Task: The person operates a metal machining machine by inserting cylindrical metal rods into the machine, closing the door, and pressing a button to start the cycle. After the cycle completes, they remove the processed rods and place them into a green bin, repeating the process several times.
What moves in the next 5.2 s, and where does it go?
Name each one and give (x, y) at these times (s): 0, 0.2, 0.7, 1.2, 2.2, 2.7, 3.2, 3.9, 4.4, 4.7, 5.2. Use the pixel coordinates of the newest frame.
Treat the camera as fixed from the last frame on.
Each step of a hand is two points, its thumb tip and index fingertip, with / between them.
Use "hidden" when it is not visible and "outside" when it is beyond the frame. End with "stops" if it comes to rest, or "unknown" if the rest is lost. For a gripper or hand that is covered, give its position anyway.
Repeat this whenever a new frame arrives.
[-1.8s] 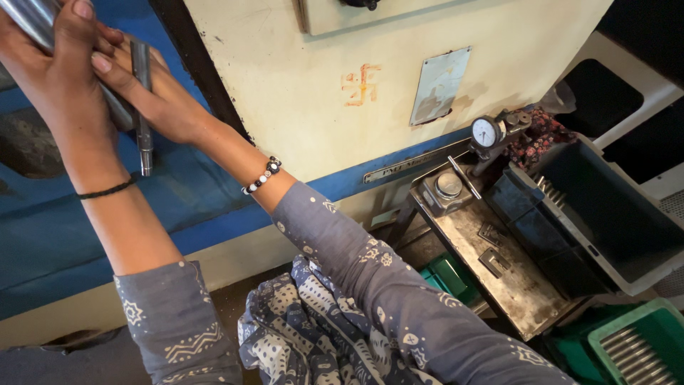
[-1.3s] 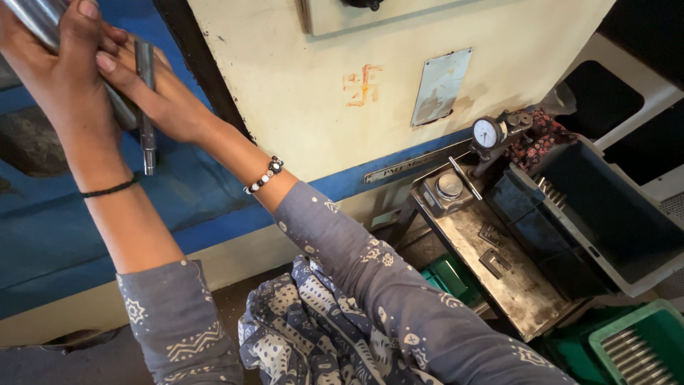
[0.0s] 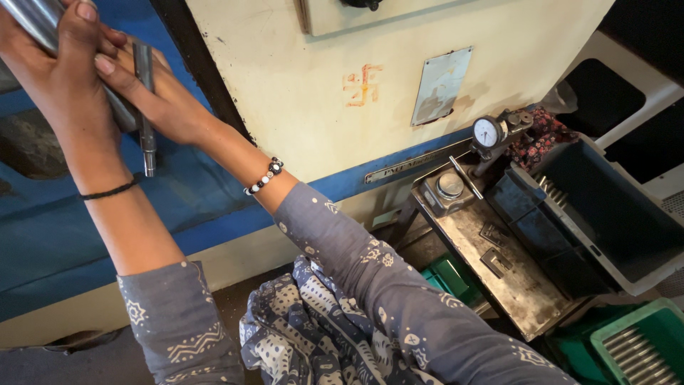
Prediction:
left hand: (88, 23)/(71, 14) (87, 24)/(71, 15) (81, 25)/(75, 24) (82, 26)/(75, 25) (86, 28)/(70, 25) (87, 26)/(77, 28) (87, 26)/(76, 25) (84, 24)/(71, 21) (85, 26)/(65, 13) stops
right hand: (102, 67)/(85, 30) (100, 68)/(81, 31) (90, 68)/(77, 33) (92, 70)/(76, 40) (88, 66)/(72, 27) (92, 68)/(78, 29) (92, 69)/(79, 29) (91, 63)/(82, 28) stops

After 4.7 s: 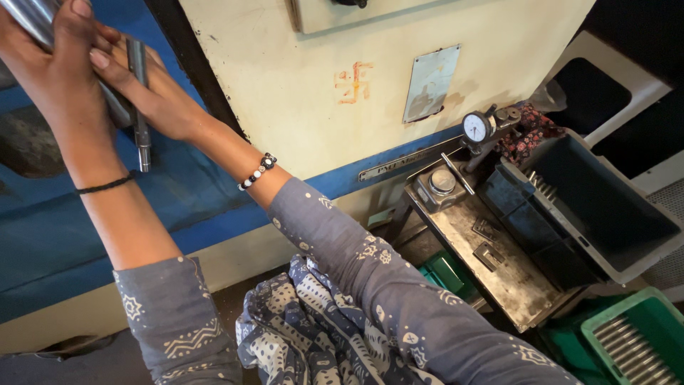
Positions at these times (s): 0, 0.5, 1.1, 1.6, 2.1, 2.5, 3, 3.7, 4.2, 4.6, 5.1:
blue sliding machine door with steel handle: (62, 159) (61, 160) (60, 158) (60, 159) (59, 158) (59, 158) (48, 162) outside outside outside outside
steel rod: (140, 105) (139, 105) (137, 104) (138, 104) (137, 103) (137, 104) (140, 113) outside (48, 174) (158, 161) (118, 129)
left hand: (79, 16)/(65, 12) (77, 14)/(65, 12) (74, 17)/(73, 20) (73, 16)/(77, 22) (71, 14)/(81, 24) (72, 17)/(78, 23) (77, 25)/(62, 23) outside outside outside outside
right hand: (90, 57)/(80, 20) (92, 59)/(83, 19) (84, 58)/(69, 12) (86, 57)/(71, 16) (85, 57)/(69, 15) (84, 57)/(67, 11) (82, 66)/(65, 44) outside (9, 173)/outside (137, 142)/(145, 153) (38, 83)/(48, 97)

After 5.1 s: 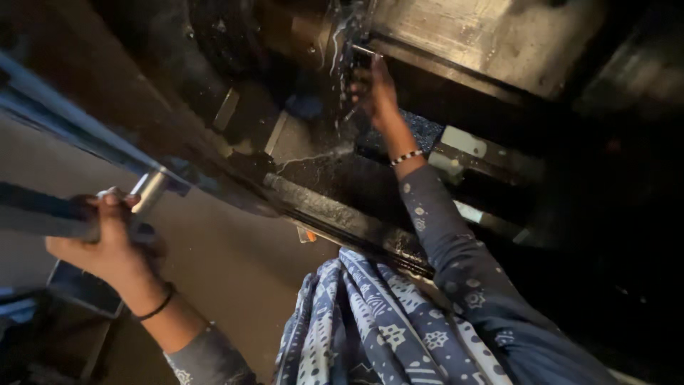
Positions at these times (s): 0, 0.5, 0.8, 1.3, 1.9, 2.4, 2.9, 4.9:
blue sliding machine door with steel handle: (75, 123) (49, 153) (52, 159) (72, 194) (63, 202) (64, 164) (9, 92) hidden
steel rod: (400, 140) (391, 73) (376, 79) (364, 57) (358, 54) (358, 53) (355, 42) hidden
steel rod: (366, 50) (380, 50) (370, 51) (360, 50) (361, 83) (359, 95) (358, 85) outside
left hand: (112, 193)/(110, 204) (79, 201)/(79, 210) (75, 203)/(68, 208) (63, 225)/(65, 229) (61, 219)/(36, 221) (77, 209)/(67, 214) (89, 168)/(86, 181) unknown
right hand: (377, 48)/(368, 46) (426, 52)/(394, 55) (404, 44)/(379, 52) (366, 29)/(353, 41) (339, 110)/(382, 58) (352, 119)/(382, 59) (343, 99)/(376, 43) outside

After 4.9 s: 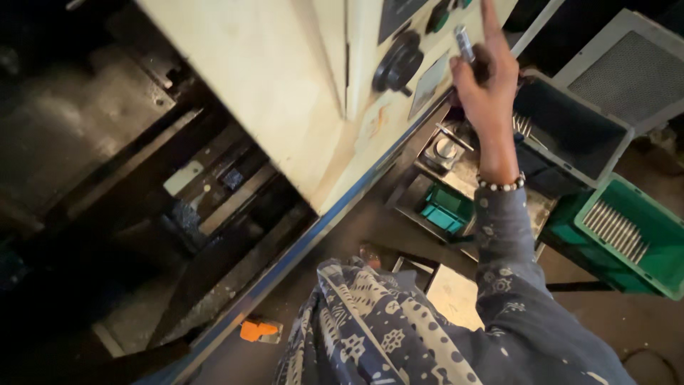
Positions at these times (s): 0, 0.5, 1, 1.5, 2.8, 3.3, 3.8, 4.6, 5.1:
blue sliding machine door with steel handle: hidden hidden (178, 285) (195, 273) (193, 279) (191, 282) (190, 284) (164, 295) (164, 295)
steel rod: (465, 46) (476, 67) (455, 164) (457, 150) (455, 142) (499, 177) (490, 171) hidden hidden
right hand: (459, 61)/(484, 10) (472, 81)/(466, 68) (446, 166)/(446, 162) (447, 153)/(450, 147) (445, 144)/(449, 138) (487, 178)/(495, 176) (490, 174)/(498, 172) outside outside

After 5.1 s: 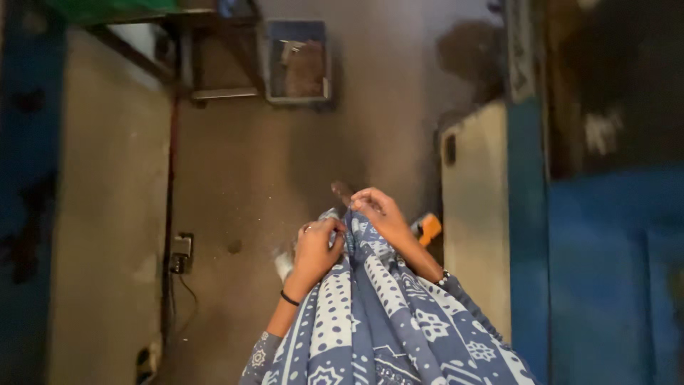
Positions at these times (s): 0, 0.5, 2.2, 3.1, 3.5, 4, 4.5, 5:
blue sliding machine door with dark handle: (27, 182) (27, 182) outside outside outside outside outside outside
left hand: (342, 234)/(341, 229) (238, 112)/(237, 111) outside outside outside outside outside outside
right hand: (359, 204)/(354, 199) (245, 96)/(248, 95) outside outside outside outside outside outside

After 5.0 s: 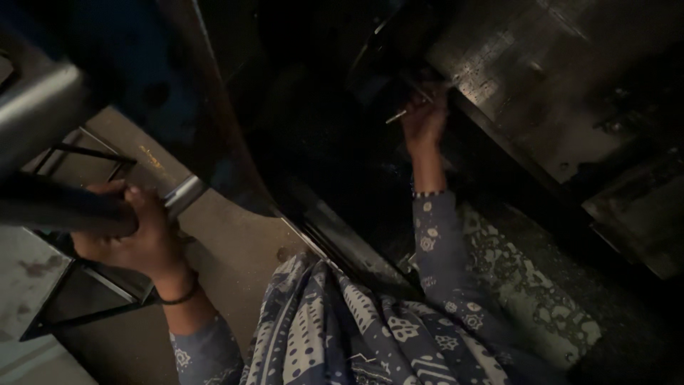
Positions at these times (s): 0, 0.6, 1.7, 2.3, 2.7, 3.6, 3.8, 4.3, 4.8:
blue sliding machine door with dark handle: (139, 86) (138, 74) hidden hidden (273, 201) (375, 286) (375, 286) (375, 286) hidden
steel rod: (406, 111) (400, 103) outside outside outside outside outside outside outside
right hand: (447, 83)/(423, 81) (365, 104)/(431, 87) outside outside outside outside outside outside outside

